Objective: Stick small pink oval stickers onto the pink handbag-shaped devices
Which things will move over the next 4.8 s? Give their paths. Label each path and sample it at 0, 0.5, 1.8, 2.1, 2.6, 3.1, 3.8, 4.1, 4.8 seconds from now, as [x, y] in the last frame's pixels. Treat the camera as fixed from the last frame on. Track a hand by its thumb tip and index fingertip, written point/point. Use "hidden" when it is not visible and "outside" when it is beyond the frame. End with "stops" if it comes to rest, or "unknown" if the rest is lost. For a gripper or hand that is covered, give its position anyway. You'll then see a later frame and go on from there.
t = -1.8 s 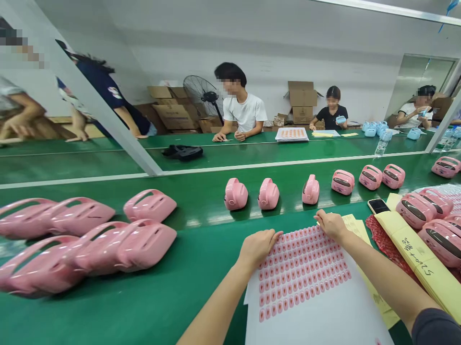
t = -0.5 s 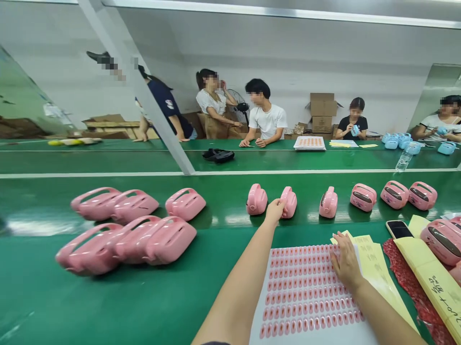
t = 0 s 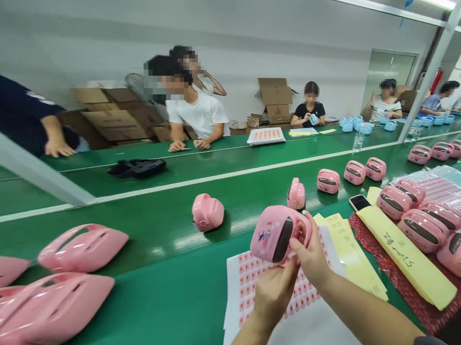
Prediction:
pink handbag-shaped device: [278, 235] hidden [272, 305] [273, 310] [270, 312] [270, 333] [268, 330] [268, 323] [259, 315]
right hand: [293, 236]/[306, 210] [317, 259]/[318, 234] [348, 253]/[351, 259] [347, 253]/[349, 259] [349, 250]/[354, 256] [286, 293]/[291, 294] [288, 289]/[290, 293] [292, 281]/[291, 287] [325, 231]/[316, 215]

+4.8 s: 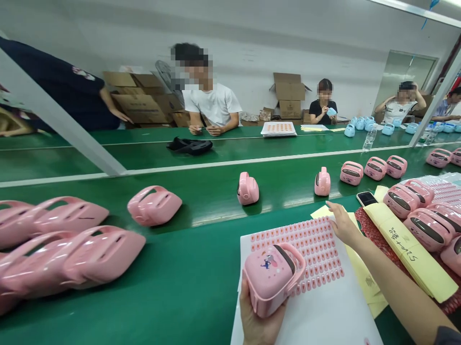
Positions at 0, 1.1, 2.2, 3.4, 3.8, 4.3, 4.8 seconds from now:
pink handbag-shaped device: [272, 278] [274, 266] [259, 271] [295, 284] [297, 285] [298, 294] [284, 248]
left hand: [247, 278]/[253, 257] [245, 274]/[268, 246] [227, 281]/[242, 256] [296, 317]/[283, 263] [303, 314]/[288, 267] [306, 329]/[288, 278] [283, 284]/[261, 241]
right hand: [331, 220]/[323, 204] [292, 256]/[303, 238] [327, 221]/[320, 206] [300, 267]/[301, 240] [306, 269]/[308, 247] [296, 250]/[290, 227] [287, 219]/[286, 201]

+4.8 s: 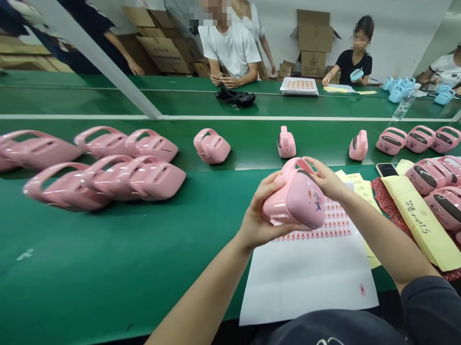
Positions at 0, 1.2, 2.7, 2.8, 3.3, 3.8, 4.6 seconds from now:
pink handbag-shaped device: [297, 198] [339, 141] stops
yellow sheet of small labels: hidden hidden [363, 215] [363, 215] [363, 215] [358, 213] [403, 196]
left hand: [296, 224]/[278, 183] [316, 238]/[322, 229] [376, 252]/[369, 222] [375, 254]/[370, 221] [367, 237]/[367, 221] [362, 238]/[360, 220] [340, 280]/[354, 272]
right hand: [302, 173]/[302, 157] [354, 192]/[361, 173] [387, 235]/[387, 222] [389, 235]/[388, 222] [383, 224]/[385, 217] [368, 216]/[370, 209] [433, 231]/[444, 207]

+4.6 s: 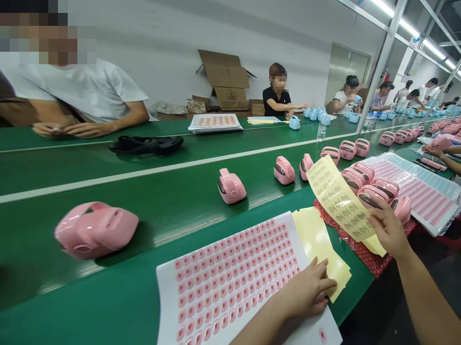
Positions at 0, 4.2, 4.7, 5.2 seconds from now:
pink handbag-shaped device: [306, 167] [273, 197] stops
yellow sheet of small labels: [341, 201] [299, 257] stops
right hand: [368, 217]/[368, 197] [282, 185]/[275, 170] [297, 202]/[298, 206] [297, 205]/[297, 210]

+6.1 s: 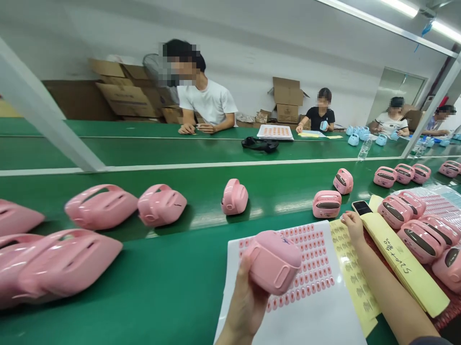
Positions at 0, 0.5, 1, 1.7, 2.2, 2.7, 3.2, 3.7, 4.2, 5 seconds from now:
pink handbag-shaped device: [274, 263] [286, 259] [284, 258] [253, 270] [259, 263] [257, 266] [259, 277] [263, 284] [280, 293] [281, 303]
left hand: [254, 250]/[263, 236] [273, 245]/[267, 234] [271, 246]/[270, 235] [225, 275]/[240, 255] [236, 266]/[255, 248] [237, 270]/[257, 251] [231, 282]/[248, 264] [268, 316]/[245, 260] [274, 329]/[265, 267] outside/[261, 293]
right hand: [342, 212]/[343, 220] [292, 248]/[296, 253] [294, 253]/[290, 260] [312, 231]/[306, 218] [277, 250]/[289, 225] [286, 260]/[279, 235] [302, 229]/[301, 208] [297, 237]/[301, 211] [285, 272]/[280, 230] [286, 253]/[274, 233]

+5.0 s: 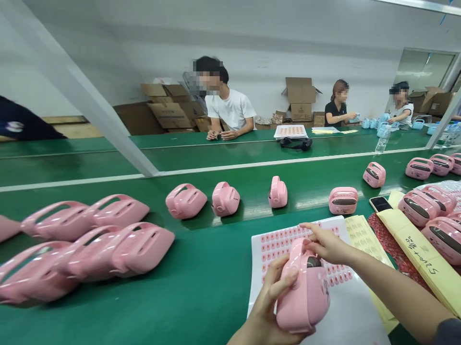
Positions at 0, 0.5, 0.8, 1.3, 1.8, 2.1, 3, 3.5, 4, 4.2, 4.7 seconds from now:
pink handbag-shaped device: [303, 290] [327, 166] [345, 177] stops
pink handbag-shaped device: [343, 200] [343, 200] [343, 200] [343, 187] [295, 265] [293, 265] [288, 265] [298, 251] [297, 250] [297, 251] [293, 257]
left hand: [297, 331]/[285, 280] [292, 269]/[292, 255] [291, 272]/[292, 260] [299, 267]/[294, 243] [262, 276]/[279, 242] [259, 270]/[276, 239] [262, 254]/[272, 238] [281, 239]/[278, 229] [283, 237]/[278, 229] [282, 237]/[277, 229] [273, 253]/[279, 236]
right hand: [305, 246]/[294, 227] [325, 164]/[327, 158] [333, 169]/[334, 164] [353, 186]/[348, 170] [345, 213]/[347, 217] [352, 218]/[354, 222] [354, 208]/[357, 217] [302, 240]/[304, 247] [303, 241]/[305, 248] [303, 245]/[302, 252] [325, 225]/[312, 215]

